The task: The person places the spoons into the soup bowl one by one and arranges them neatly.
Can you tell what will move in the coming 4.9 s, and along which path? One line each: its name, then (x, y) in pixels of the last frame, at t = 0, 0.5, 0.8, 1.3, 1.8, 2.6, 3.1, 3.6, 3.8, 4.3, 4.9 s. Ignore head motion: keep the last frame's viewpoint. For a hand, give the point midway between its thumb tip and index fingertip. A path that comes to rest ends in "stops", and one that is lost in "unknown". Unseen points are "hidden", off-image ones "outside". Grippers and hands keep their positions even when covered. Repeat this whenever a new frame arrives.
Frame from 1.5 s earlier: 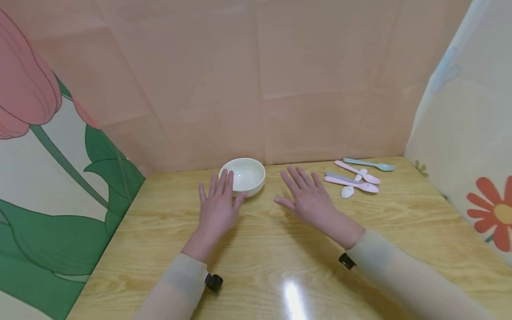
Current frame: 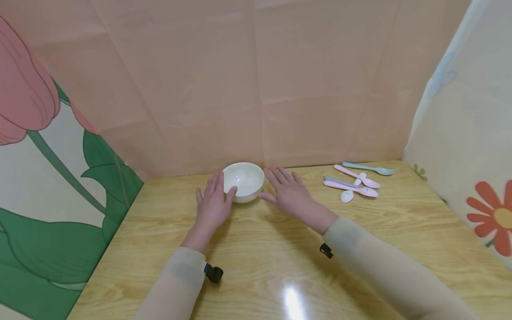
white soup bowl: (242, 182) (242, 182) (242, 182) (241, 181) (245, 184) (254, 188) (262, 192) (270, 195) (273, 197) stops
right hand: (272, 182) (267, 181) (265, 183) (266, 185) (269, 187) (281, 195) (289, 200) (298, 206) (300, 208) (303, 208) (305, 213)

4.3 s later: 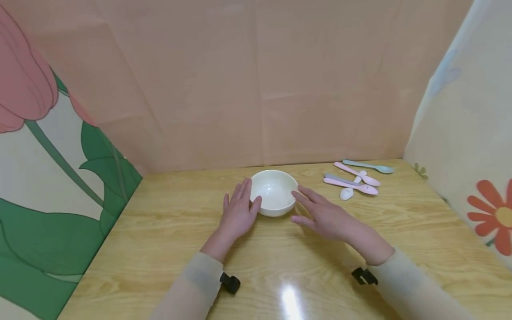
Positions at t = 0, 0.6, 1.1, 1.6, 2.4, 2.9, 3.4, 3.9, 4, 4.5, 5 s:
right hand: (302, 205) (304, 209) (314, 194) (333, 175) (347, 178) (347, 178) (350, 184) stops

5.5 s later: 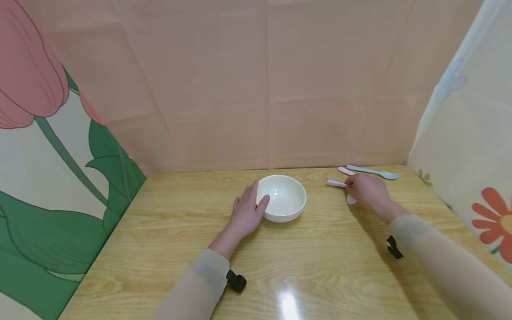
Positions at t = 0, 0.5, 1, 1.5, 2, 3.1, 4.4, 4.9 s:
pink plastic spoon: (354, 188) (355, 185) (353, 181) (350, 176) (341, 173) (319, 166) (291, 189) (287, 192)
right hand: (356, 187) (357, 183) (359, 179) (357, 172) (350, 167) (335, 149) (299, 171) (296, 176)

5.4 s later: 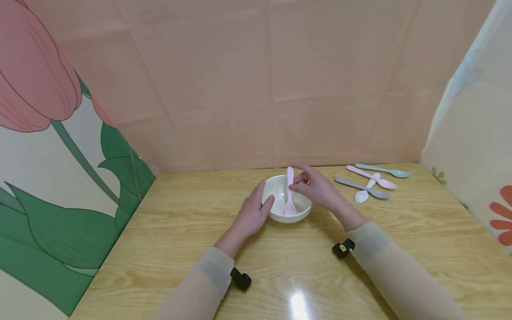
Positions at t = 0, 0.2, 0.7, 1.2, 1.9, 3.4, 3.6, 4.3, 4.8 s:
right hand: (299, 176) (298, 176) (297, 178) (298, 178) (305, 173) (348, 160) (352, 160) (363, 164) (365, 171)

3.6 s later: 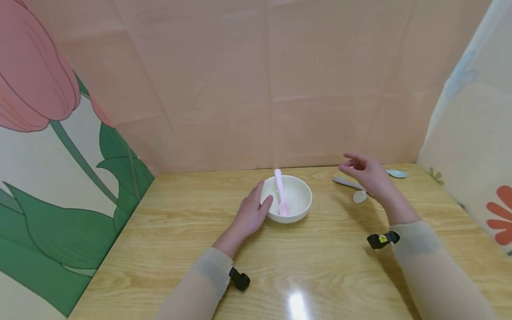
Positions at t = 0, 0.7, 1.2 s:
right hand: (351, 160) (361, 164) (363, 171)

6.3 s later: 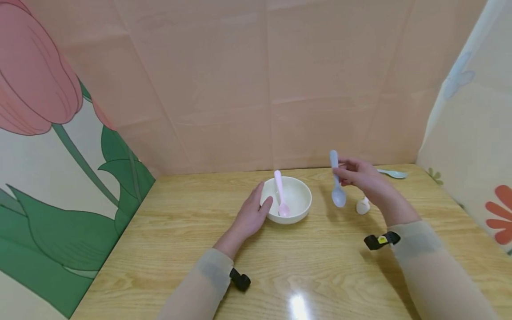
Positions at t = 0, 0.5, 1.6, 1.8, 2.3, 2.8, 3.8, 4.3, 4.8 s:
gray-blue plastic spoon: (336, 180) (330, 180) (304, 178) (299, 180) (292, 185) (289, 189) (286, 192) stops
right hand: (343, 165) (338, 162) (313, 156) (308, 159) (301, 165) (298, 170) (296, 175) stops

